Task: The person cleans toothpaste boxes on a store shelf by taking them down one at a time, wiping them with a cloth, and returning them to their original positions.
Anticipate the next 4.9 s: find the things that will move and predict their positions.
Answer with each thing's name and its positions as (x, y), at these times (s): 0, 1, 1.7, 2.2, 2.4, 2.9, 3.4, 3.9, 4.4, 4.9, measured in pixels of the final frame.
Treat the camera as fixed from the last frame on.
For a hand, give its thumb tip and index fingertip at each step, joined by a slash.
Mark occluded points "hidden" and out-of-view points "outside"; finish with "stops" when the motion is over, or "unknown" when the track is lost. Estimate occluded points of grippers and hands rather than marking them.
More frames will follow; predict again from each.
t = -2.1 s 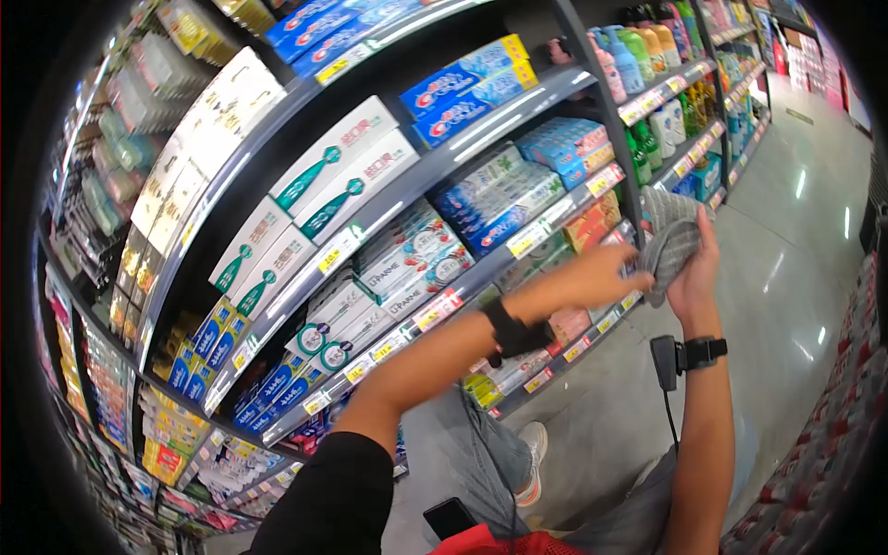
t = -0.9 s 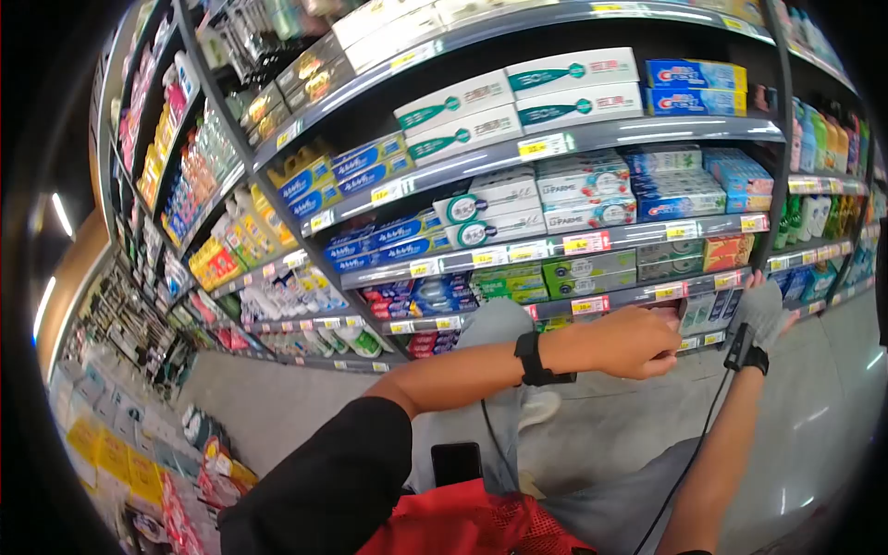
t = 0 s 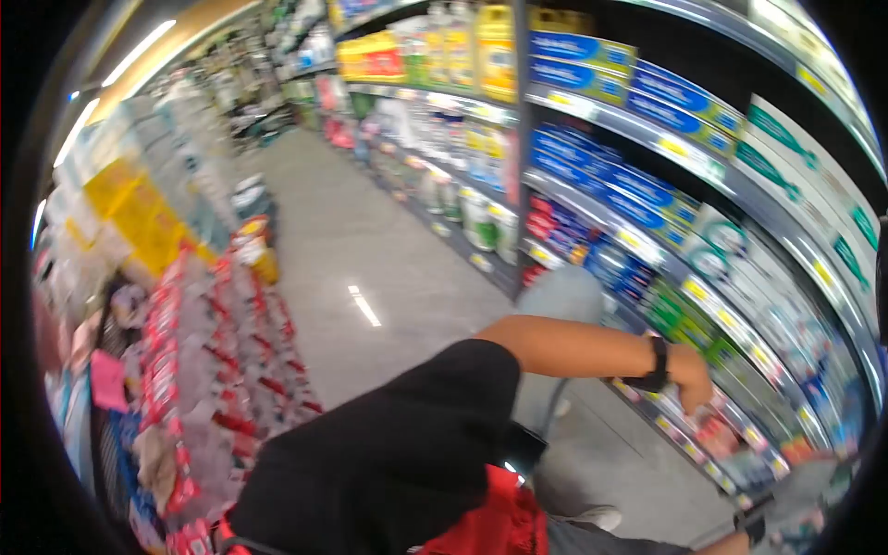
gray striped cloth: (802, 493) (774, 372) (659, 343) (632, 342) (637, 354) (662, 310) (651, 319) (631, 330) (628, 337) (650, 363)
blue Darlie toothpaste box: (620, 266) (620, 266) (627, 276) (628, 313) (623, 347) (624, 366) (597, 366) (587, 365) (593, 366) (620, 379)
black smartphone: (522, 450) (522, 450) (522, 450) (522, 450) (522, 450) (522, 450) (522, 450) (542, 419) (559, 391) (573, 366)
left hand: (681, 411)/(686, 404) (605, 273)/(608, 254) (601, 254)/(613, 241) (616, 299)/(605, 294) (612, 323)/(602, 323) (611, 336)/(603, 338) (615, 331)/(608, 340) (606, 339)/(601, 337) (613, 333)/(603, 338) (573, 363)/(570, 358)
right hand: (821, 481)/(820, 442) (808, 358)/(790, 335) (687, 320)/(668, 317) (670, 321)/(644, 317) (670, 326)/(640, 321) (688, 318)/(667, 312) (641, 327)/(647, 311) (620, 341)/(627, 322) (613, 358)/(624, 325) (643, 387)/(657, 374)

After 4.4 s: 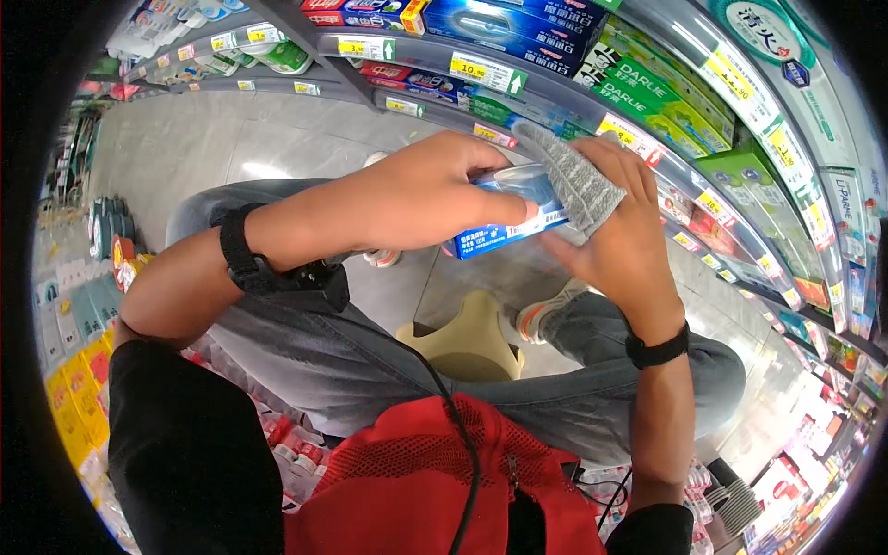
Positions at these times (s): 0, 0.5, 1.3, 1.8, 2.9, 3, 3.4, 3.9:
gray striped cloth: (576, 180) (630, 206) (616, 264) (578, 217) hidden hidden hidden hidden
blue Darlie toothpaste box: (518, 211) (584, 207) (560, 253) hidden (448, 297) (475, 306) (470, 277) (441, 217)
black smartphone: (463, 259) (485, 204) hidden hidden hidden hidden hidden hidden
left hand: (540, 216)/(517, 205) (479, 222)/(472, 203) (472, 237)/(472, 214) (498, 253)/(510, 225) outside/(322, 508) outside/(317, 516) outside/(316, 524) outside/(374, 540)
right hand: (554, 229)/(561, 155) (623, 260)/(647, 230) (571, 268)/(578, 245) (513, 211)/(522, 187) (469, 320)/(465, 222) (485, 329)/(492, 233) (491, 300)/(495, 228) (474, 259)/(479, 184)

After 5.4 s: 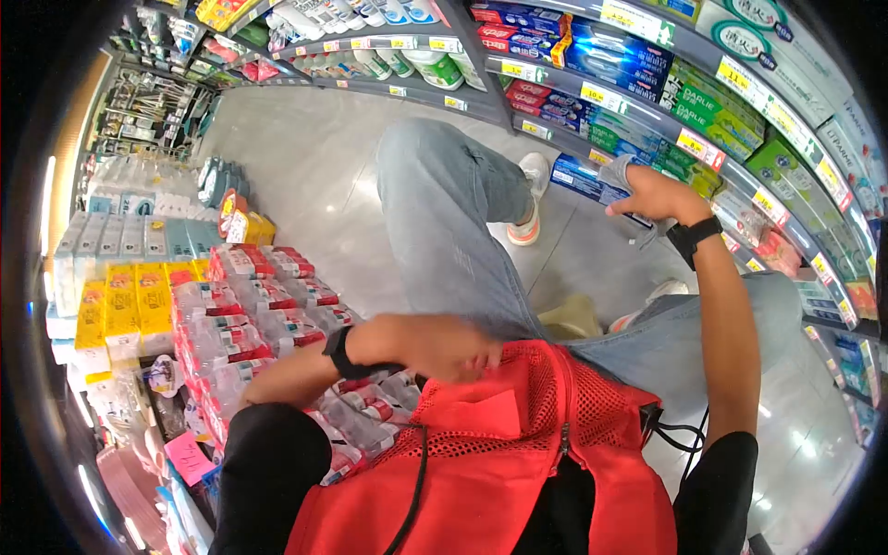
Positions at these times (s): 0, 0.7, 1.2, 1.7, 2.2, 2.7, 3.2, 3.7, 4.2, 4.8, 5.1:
gray striped cloth: (616, 173) (718, 130) hidden hidden hidden (745, 194) (714, 164) (711, 193) (719, 192) (729, 189) (732, 188)
blue Darlie toothpaste box: (592, 186) (688, 120) (702, 143) (715, 168) (726, 193) (705, 163) (673, 133) (675, 171) (682, 154) (684, 165) (681, 178)
left hand: (479, 379)/(483, 372) (670, 72)/(663, 77) (620, 52)/(603, 26) (648, 23)/(635, 10) (697, 202)/(694, 195) (674, 133)/(650, 109) (663, 126)/(656, 113) (663, 146)/(658, 137) (682, 136)/(672, 113) (676, 158)/(666, 120) (679, 155)/(674, 127)
right hand: (613, 213)/(614, 176) (679, 142)/(694, 151) (624, 130)/(642, 118) (679, 147)/(692, 122) (725, 230)/(739, 227) (699, 197)/(715, 182) (663, 164)/(674, 145) (659, 197)/(671, 164) (667, 178)/(681, 152) (671, 210)/(674, 179) (684, 200)/(678, 206)

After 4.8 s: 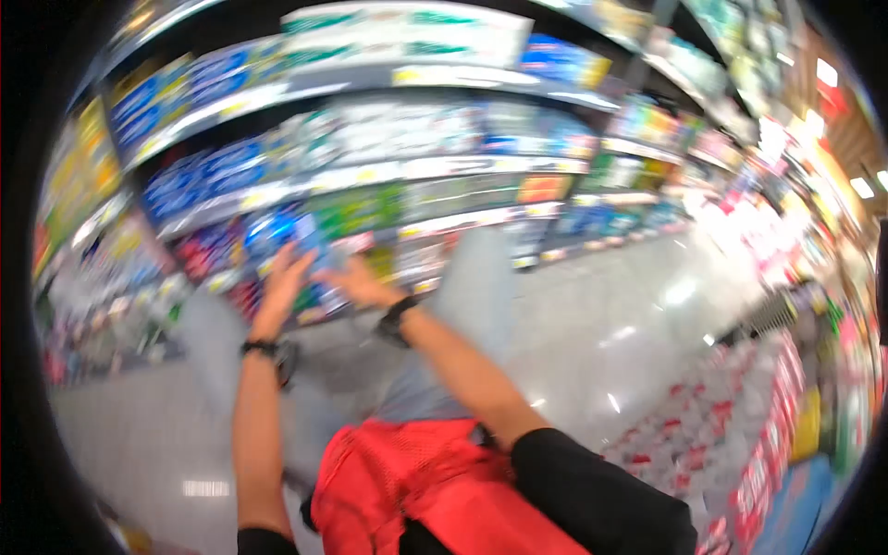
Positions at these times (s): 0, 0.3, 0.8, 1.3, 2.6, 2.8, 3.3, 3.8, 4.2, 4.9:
gray striped cloth: (349, 241) (356, 239) (367, 238) hidden (387, 239) (384, 242) (381, 246) (385, 252) (384, 245) (341, 271)
blue Darlie toothpaste box: (318, 253) (323, 261) (349, 289) (335, 306) (352, 290) (354, 292) (351, 295) (357, 299) (360, 300) (351, 302)
left hand: (309, 252)/(301, 241) (311, 250)/(306, 240) (347, 274)/(353, 276) (341, 282)/(344, 286) (358, 307)/(343, 289) (362, 310)/(346, 291) stops
right hand: (320, 277)/(319, 265) (327, 268)/(336, 278) (394, 223)/(379, 218) (355, 235)/(345, 238) (389, 226)/(381, 247) (386, 228)/(382, 252) (380, 243)/(387, 240) (391, 238)/(394, 248) (387, 237)/(382, 244) (342, 269)/(348, 269)

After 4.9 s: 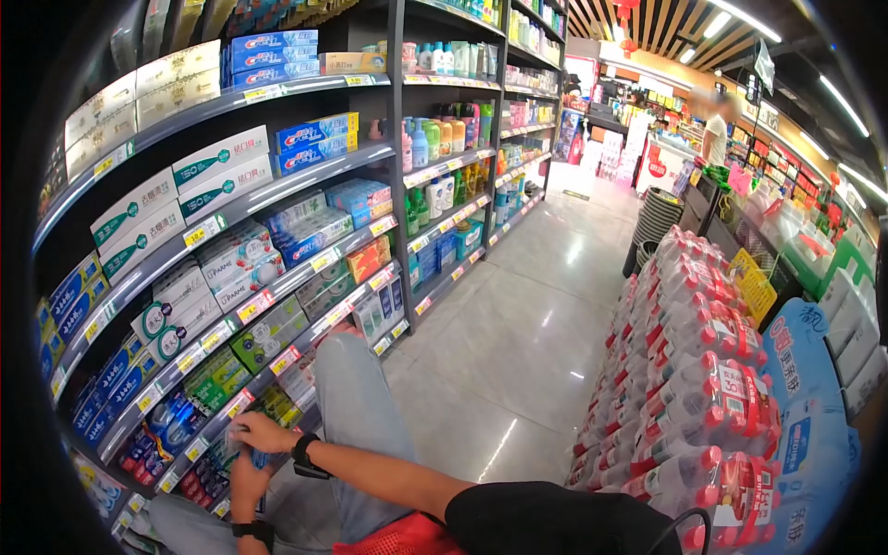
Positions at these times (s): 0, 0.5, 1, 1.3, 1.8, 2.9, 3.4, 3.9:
gray striped cloth: (233, 437) (219, 444) (225, 438) (228, 428) (227, 427) (233, 423) (193, 434) (184, 426)
blue Darlie toothpaste box: (259, 456) (241, 474) (240, 480) (243, 477) (248, 477) (263, 477) (231, 457) (226, 454)
left hand: (272, 463)/(252, 448) (243, 448)/(231, 443) (229, 437)/(227, 425) (230, 454)/(227, 439) (237, 448)/(239, 437) (243, 443)/(234, 430) (201, 438)/(199, 430) (201, 438)/(197, 429)
right hand: (232, 435)/(238, 432) (231, 445)/(229, 436) (227, 419)/(225, 420) (228, 422)/(234, 405) (225, 422)/(235, 406) (231, 432)/(229, 404) (245, 474)/(233, 435) (222, 458)/(222, 438)

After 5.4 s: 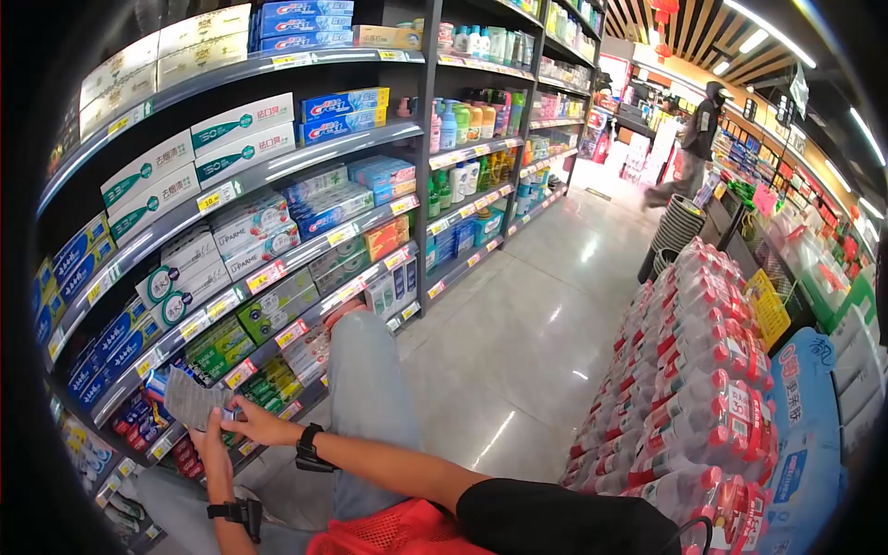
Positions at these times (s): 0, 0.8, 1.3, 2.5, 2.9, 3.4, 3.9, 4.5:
gray striped cloth: (193, 400) (229, 410) (235, 409) (202, 426) (194, 428) (176, 432) (178, 427) hidden
blue Darlie toothpaste box: (229, 413) (234, 379) (246, 373) (226, 390) (221, 413) (218, 428) (235, 444) (186, 405)
left hand: (215, 411)/(198, 399) (245, 433)/(214, 407) (243, 435)/(218, 413) (200, 430)/(199, 415) (193, 433)/(196, 422) (179, 433)/(178, 423) (182, 432)/(176, 429) (226, 455)/(225, 457)
right hand: (224, 426)/(227, 413) (226, 388)/(233, 379) (242, 350)/(253, 350) (236, 364)/(236, 362) (247, 414)/(217, 383) (241, 445)/(214, 407) (253, 460)/(237, 435) (207, 413)/(186, 389)

